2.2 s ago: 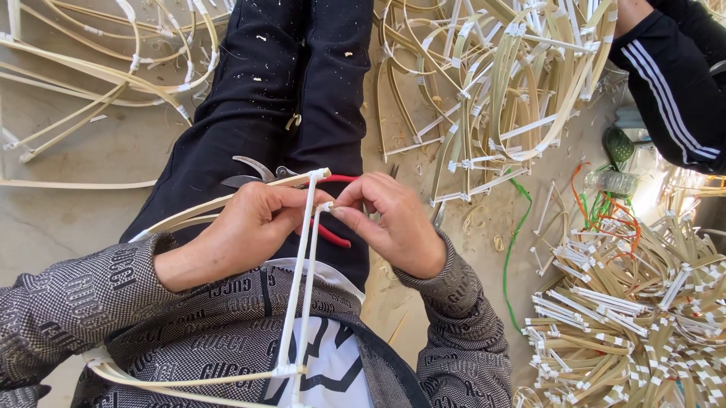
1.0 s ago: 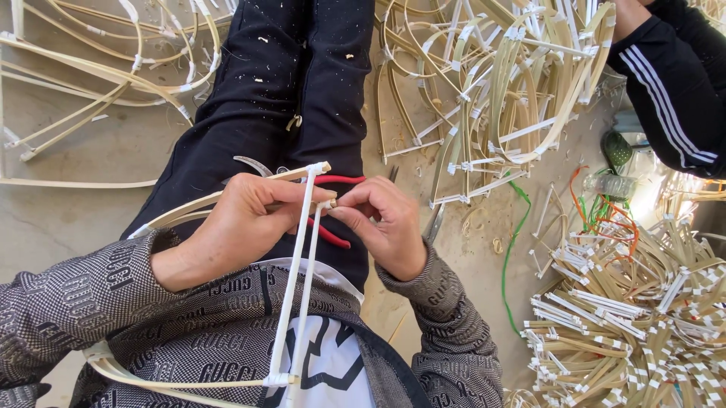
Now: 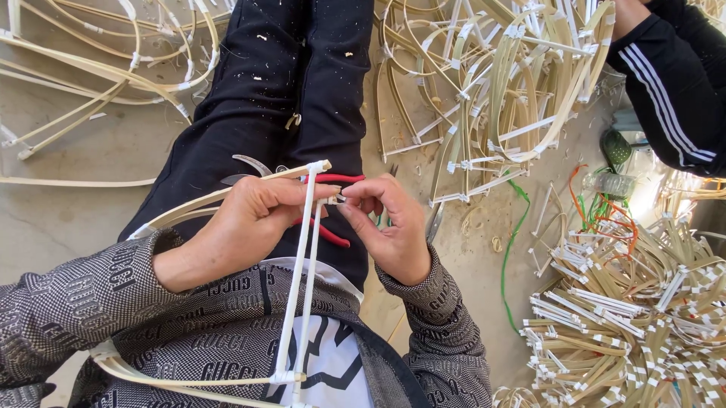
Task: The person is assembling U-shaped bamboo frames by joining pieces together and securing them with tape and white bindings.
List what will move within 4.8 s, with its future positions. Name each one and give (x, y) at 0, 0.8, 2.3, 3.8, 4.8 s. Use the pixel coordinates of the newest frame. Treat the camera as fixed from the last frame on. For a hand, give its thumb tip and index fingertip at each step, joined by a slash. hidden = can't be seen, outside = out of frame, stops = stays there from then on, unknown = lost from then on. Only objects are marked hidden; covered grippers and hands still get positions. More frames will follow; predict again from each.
U-shaped bamboo frame with white crossbars: (298, 272) (300, 275) (305, 263) (295, 300) (288, 289)
left hand: (311, 206)/(338, 194) (319, 204)/(338, 197) (325, 209)/(344, 203) (313, 242)/(333, 241) (311, 240)/(322, 250)
right hand: (344, 208)/(351, 191) (339, 213)/(349, 198) (330, 204)/(332, 200) (329, 240)/(332, 223) (335, 232)/(336, 224)

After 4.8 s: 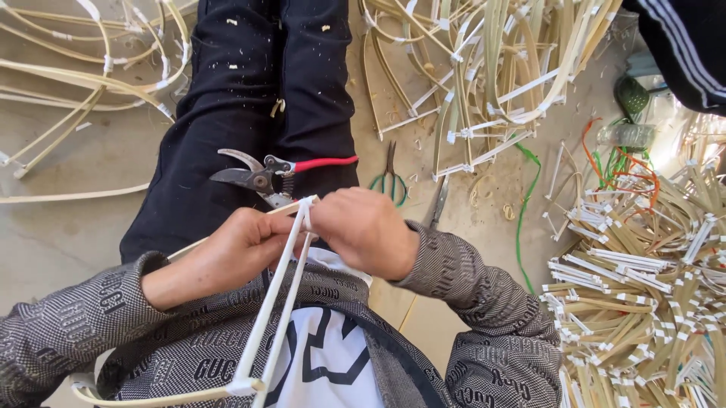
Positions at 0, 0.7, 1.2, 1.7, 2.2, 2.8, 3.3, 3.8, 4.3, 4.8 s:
U-shaped bamboo frame with white crossbars: (277, 292) (267, 225) (239, 196) (228, 199) (255, 251) (248, 260) (245, 274) (250, 288) (240, 282) (212, 263)
red-handled pruning shears: (277, 180) (277, 180) (277, 180) (277, 180) (277, 180) (277, 180) (277, 180) (277, 180) (277, 180) (295, 185)
green-handled scissors: (389, 177) (389, 201) (392, 185) (387, 199) (393, 202) (396, 193) (373, 195) (373, 189) stops
left hand: (297, 240)/(312, 248) (289, 215)/(304, 219) (271, 175)/(289, 159) (264, 167)/(288, 145) (273, 174)/(295, 172) (272, 191)/(307, 175) (284, 196)/(311, 173) (255, 230)/(294, 206) (255, 194)/(281, 156) (237, 176)/(262, 159)
right hand: (316, 230)/(315, 222) (380, 200)/(388, 198) (374, 211)/(392, 202) (382, 206)/(388, 199) (384, 229)/(409, 185) (382, 216)/(406, 185) (364, 189)/(369, 176) (307, 204)/(311, 193) (297, 191)/(295, 173) (305, 205)/(296, 153)

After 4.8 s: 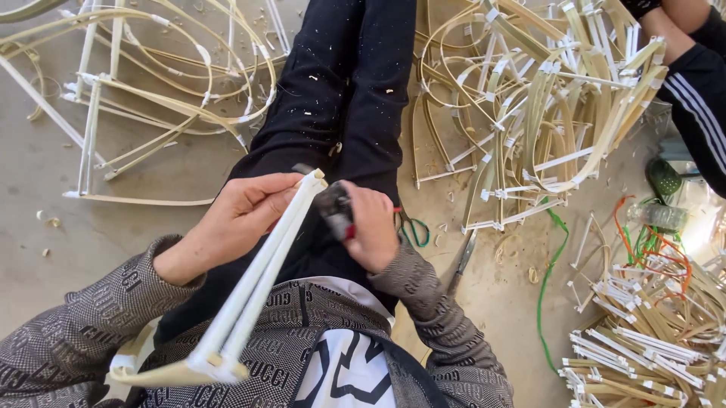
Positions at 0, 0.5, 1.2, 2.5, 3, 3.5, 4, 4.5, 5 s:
U-shaped bamboo frame with white crossbars: (261, 272) (299, 328) (295, 351) (260, 302) (289, 309) (287, 250) (250, 211) (334, 147) (246, 182)
red-handled pruning shears: (338, 210) (325, 197) (322, 194) (347, 237) (347, 233) (338, 232) (364, 207) (400, 148) (361, 167)
left hand: (295, 196)/(317, 183) (307, 245)/(321, 234) (307, 277)/(311, 279) (293, 225)/(311, 207) (302, 229)/(322, 212) (293, 226)/(312, 216) (234, 166)/(244, 137) (249, 211)/(265, 127) (341, 151)/(352, 116)
right hand: (344, 229)/(344, 181) (319, 223)/(330, 165) (326, 279)/(322, 279) (349, 254)/(350, 204) (341, 238)/(345, 209) (336, 244)/(340, 227) (357, 216)/(368, 208) (366, 163)/(367, 142) (330, 189)/(340, 160)

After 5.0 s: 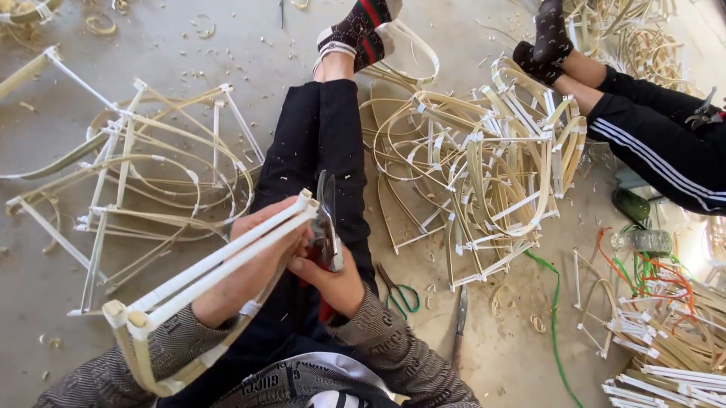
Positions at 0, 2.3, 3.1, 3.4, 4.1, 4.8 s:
U-shaped bamboo frame with white crossbars: (221, 266) (311, 347) (245, 325) (260, 332) (287, 363) (267, 241)
red-handled pruning shears: (327, 244) (314, 261) (305, 261) (330, 263) (317, 278) (283, 261)
left hand: (297, 227)/(304, 201) (304, 347)/(299, 351) (255, 258)/(270, 234) (265, 268)/(279, 249) (282, 289)/(298, 274) (176, 213)/(177, 175)
right hand: (295, 262)/(302, 237) (312, 350)/(311, 353) (317, 270)/(308, 234) (325, 274)/(326, 249) (321, 293)/(317, 269) (339, 284)/(328, 257)

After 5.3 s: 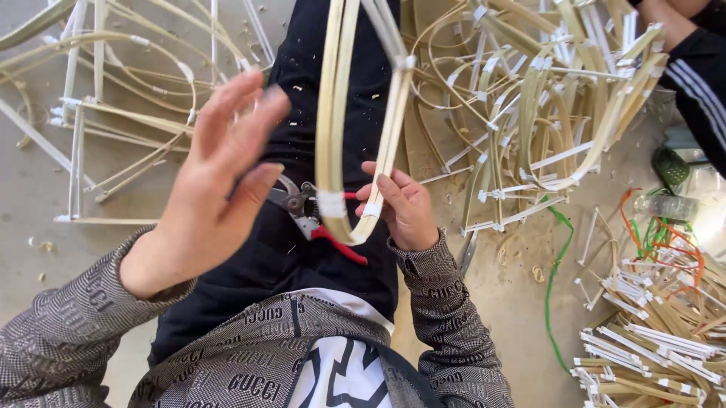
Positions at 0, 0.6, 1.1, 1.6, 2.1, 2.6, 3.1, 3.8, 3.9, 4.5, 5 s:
U-shaped bamboo frame with white crossbars: (363, 125) (357, 131) (348, 132) (318, 198) (318, 182) (307, 189) (297, 190) (307, 184) (305, 182) (305, 190) (301, 199)
left hand: (272, 166)/(278, 96) (328, 191)/(332, 163) (334, 211)/(351, 206) (314, 258)/(328, 246) (317, 226)/(331, 206) (307, 229)/(319, 180) (292, 232)/(303, 181) (313, 224)/(324, 198) (310, 222)/(322, 196) (298, 232)/(306, 220) (290, 245)/(307, 227)
right hand: (383, 179)/(368, 168) (445, 167)/(414, 161) (380, 199)/(386, 184) (356, 262)/(359, 242) (364, 238)/(372, 223) (327, 241)/(339, 208) (329, 238)/(336, 213) (340, 223)/(351, 201) (339, 224)/(349, 199) (316, 242)/(328, 212) (340, 256)/(338, 222)

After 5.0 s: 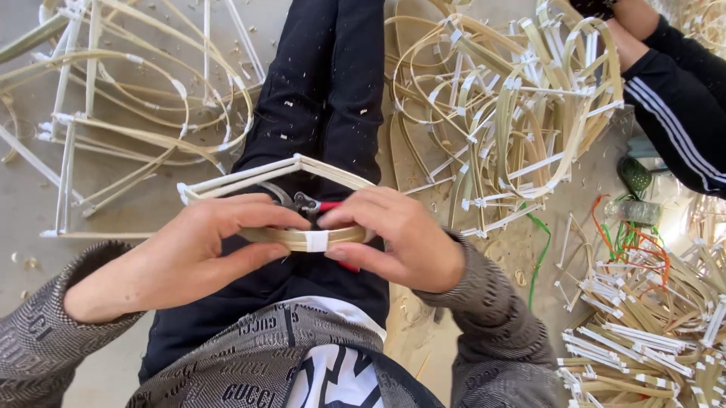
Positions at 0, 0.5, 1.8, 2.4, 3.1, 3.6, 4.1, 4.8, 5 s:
U-shaped bamboo frame with white crossbars: (293, 206) (288, 203) (300, 186) (297, 191) (314, 200) (335, 211) (322, 174) (292, 87) (320, 162)
left hand: (283, 252)/(299, 234) (302, 253)/(307, 243) (235, 177)/(243, 138) (201, 185)/(214, 145) (234, 195)/(238, 157) (285, 231)/(290, 168) (216, 121)/(240, 78) (277, 154)/(304, 133) (280, 160)/(300, 138)
right hand: (333, 260)/(329, 227) (335, 261)/(347, 251) (363, 222)/(377, 158) (369, 217)/(381, 189) (378, 230)/(390, 183) (363, 214)/(374, 176) (475, 194)/(498, 140) (381, 189)/(377, 166) (412, 186)/(411, 173)

